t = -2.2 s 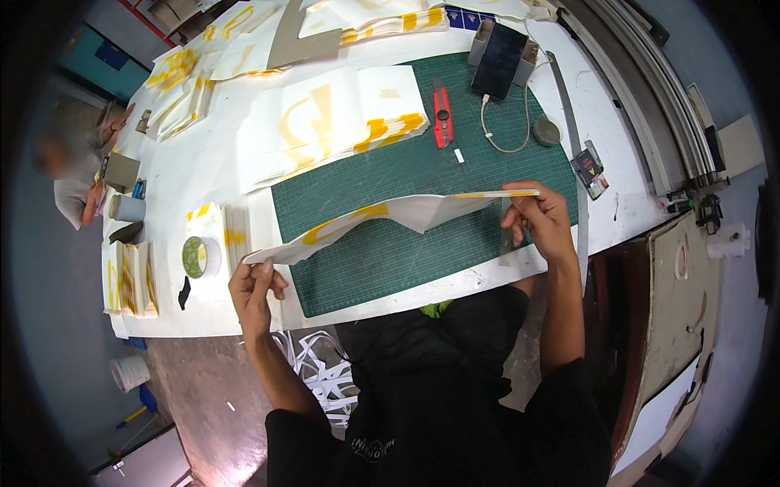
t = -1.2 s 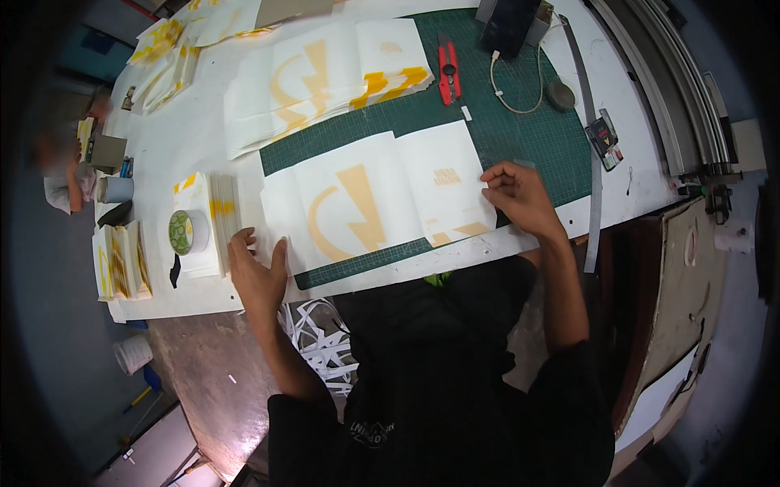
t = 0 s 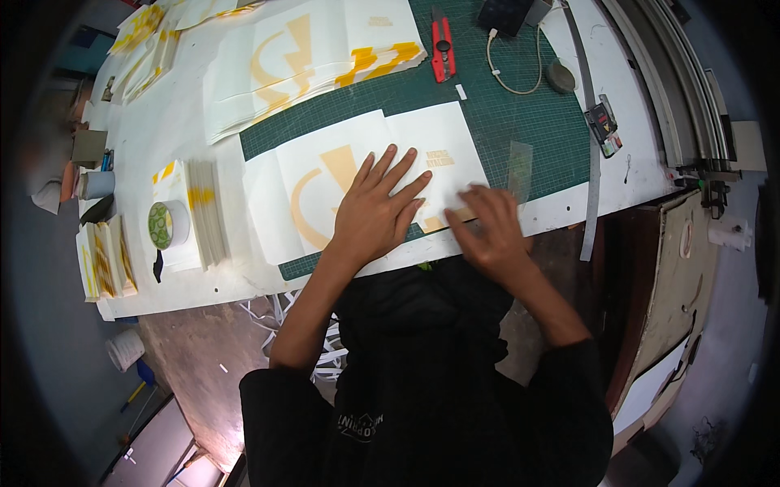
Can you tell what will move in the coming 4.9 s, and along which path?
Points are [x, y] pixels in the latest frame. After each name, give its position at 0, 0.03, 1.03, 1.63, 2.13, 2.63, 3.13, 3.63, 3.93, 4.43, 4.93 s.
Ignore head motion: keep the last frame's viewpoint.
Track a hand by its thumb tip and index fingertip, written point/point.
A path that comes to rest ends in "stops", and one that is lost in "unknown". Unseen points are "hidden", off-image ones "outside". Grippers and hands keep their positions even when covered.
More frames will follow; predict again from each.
white paper bag sheet with yellow print: [360, 180] [359, 180] [363, 184] [365, 183] [366, 178] [368, 178] [359, 165] [357, 164] stops
clear plastic creasing strip: [519, 170] [519, 170] [519, 170] [519, 170] [519, 170] [519, 170] [519, 170] [525, 169] [499, 211] [446, 234] [454, 230]
left hand: [415, 202]/[428, 174] [416, 202]/[428, 174] [434, 251]/[426, 217] [440, 251]/[424, 217] [452, 248]/[437, 208] [451, 247]/[436, 207] [443, 208]/[424, 192] [441, 209]/[420, 184] [442, 209]/[421, 184] [434, 205]/[419, 180] [434, 205]/[419, 180]
right hand: [460, 223]/[451, 208] [457, 226]/[448, 212] [436, 206]/[440, 202] [452, 198]/[467, 194] [449, 198]/[462, 194] [465, 191]/[483, 184] [472, 186]/[498, 175] [503, 170]/[523, 164] [482, 208]/[498, 191] [432, 231]/[446, 210] [444, 228]/[457, 210]

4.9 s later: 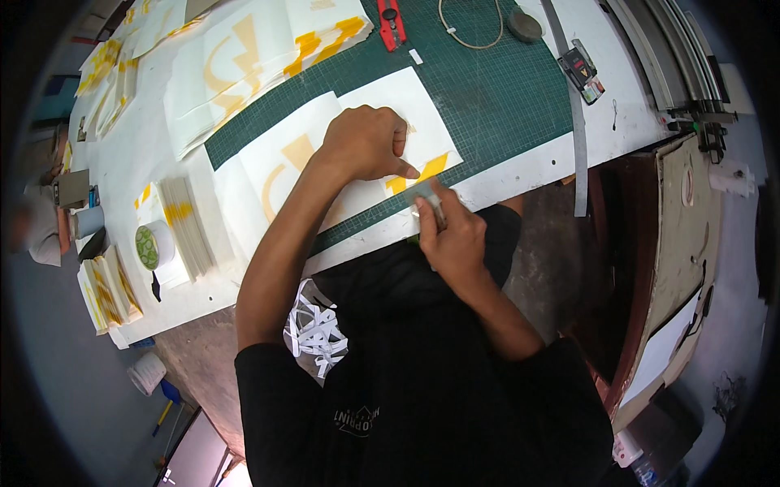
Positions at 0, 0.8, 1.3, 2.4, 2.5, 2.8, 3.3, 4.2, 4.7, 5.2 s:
white paper bag sheet with yellow print: [317, 149] [331, 171] [179, 111] hidden hidden hidden hidden hidden hidden hidden
stack of white and yellow paper bag sheets: [262, 58] [262, 58] [262, 58] [276, 105] [274, 124] [266, 160] [260, 188] [237, 160] [327, 128] [330, 136]
clear plastic creasing strip: [425, 202] [516, 116] [510, 121] [496, 76] stops
left hand: [408, 179]/[388, 155] [430, 193]/[414, 164] [146, 134]/[137, 125] [316, 185]/[328, 171] [306, 219]/[315, 204] [268, 264]/[252, 249] [246, 256]/[237, 262] [125, 274]/[110, 265] [212, 210]/[181, 183] [243, 198]/[222, 181]
right hand: [421, 201]/[432, 180] [512, 109]/[523, 97] [502, 117]/[511, 100] [493, 73]/[511, 64] [479, 69]/[499, 57] [334, 118]/[363, 99] [317, 176]/[337, 148] [350, 124]/[340, 81] [456, 129]/[457, 86] [436, 137]/[441, 100]

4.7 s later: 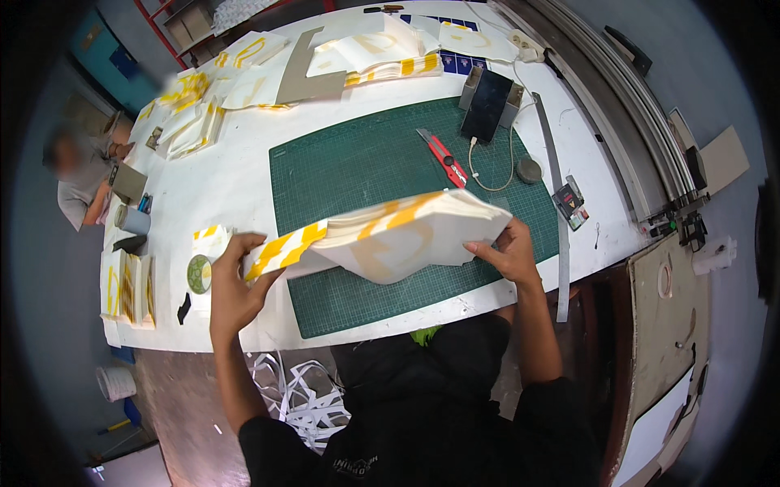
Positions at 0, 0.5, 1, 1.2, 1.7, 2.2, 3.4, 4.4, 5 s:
stack of white and yellow paper bag sheets: [384, 237] [383, 244] [379, 251] [383, 239] [385, 264] [391, 269] [394, 275] [394, 265] [392, 258]
left hand: [281, 269]/[265, 239] [302, 271]/[286, 251] [302, 256]/[287, 242] [294, 283]/[268, 263] [311, 299]/[285, 281] [327, 310]/[299, 292] [327, 308]/[305, 293] [373, 271]/[351, 239] [409, 278]/[400, 237]
right hand: [468, 252]/[473, 220] [454, 256]/[461, 230] [446, 245]/[454, 224] [466, 248]/[475, 228] [464, 258]/[468, 241] [465, 268]/[470, 250] [469, 273]/[474, 260] [463, 258]/[466, 249] [460, 255]/[468, 250]

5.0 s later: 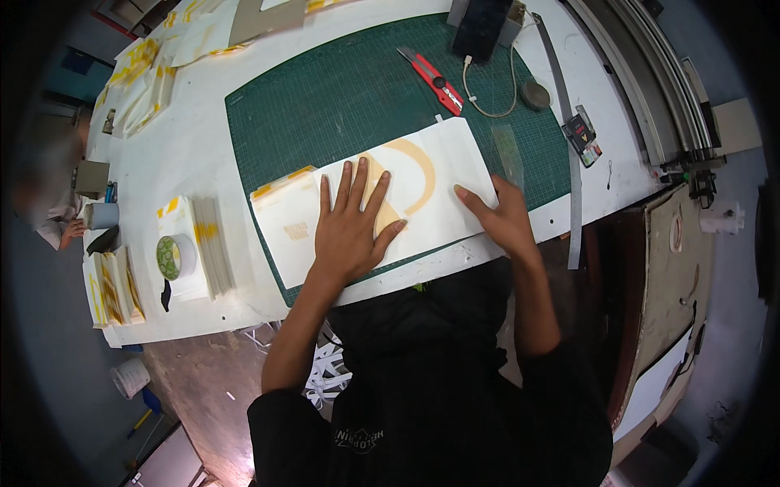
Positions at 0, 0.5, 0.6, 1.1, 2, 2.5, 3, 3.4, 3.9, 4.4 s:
left hand: [399, 222]/[384, 174] [400, 221]/[384, 174] [396, 218]/[380, 174] [390, 195]/[376, 151] [394, 193]/[380, 149] unknown
right hand: [459, 193]/[466, 185] [419, 236]/[429, 213] [410, 237]/[418, 218] [501, 141]/[513, 126] [519, 103]/[528, 98] [535, 119]/[540, 121] [454, 208]/[481, 195] [460, 205]/[482, 193] [434, 233]/[449, 224] [446, 223]/[454, 208]

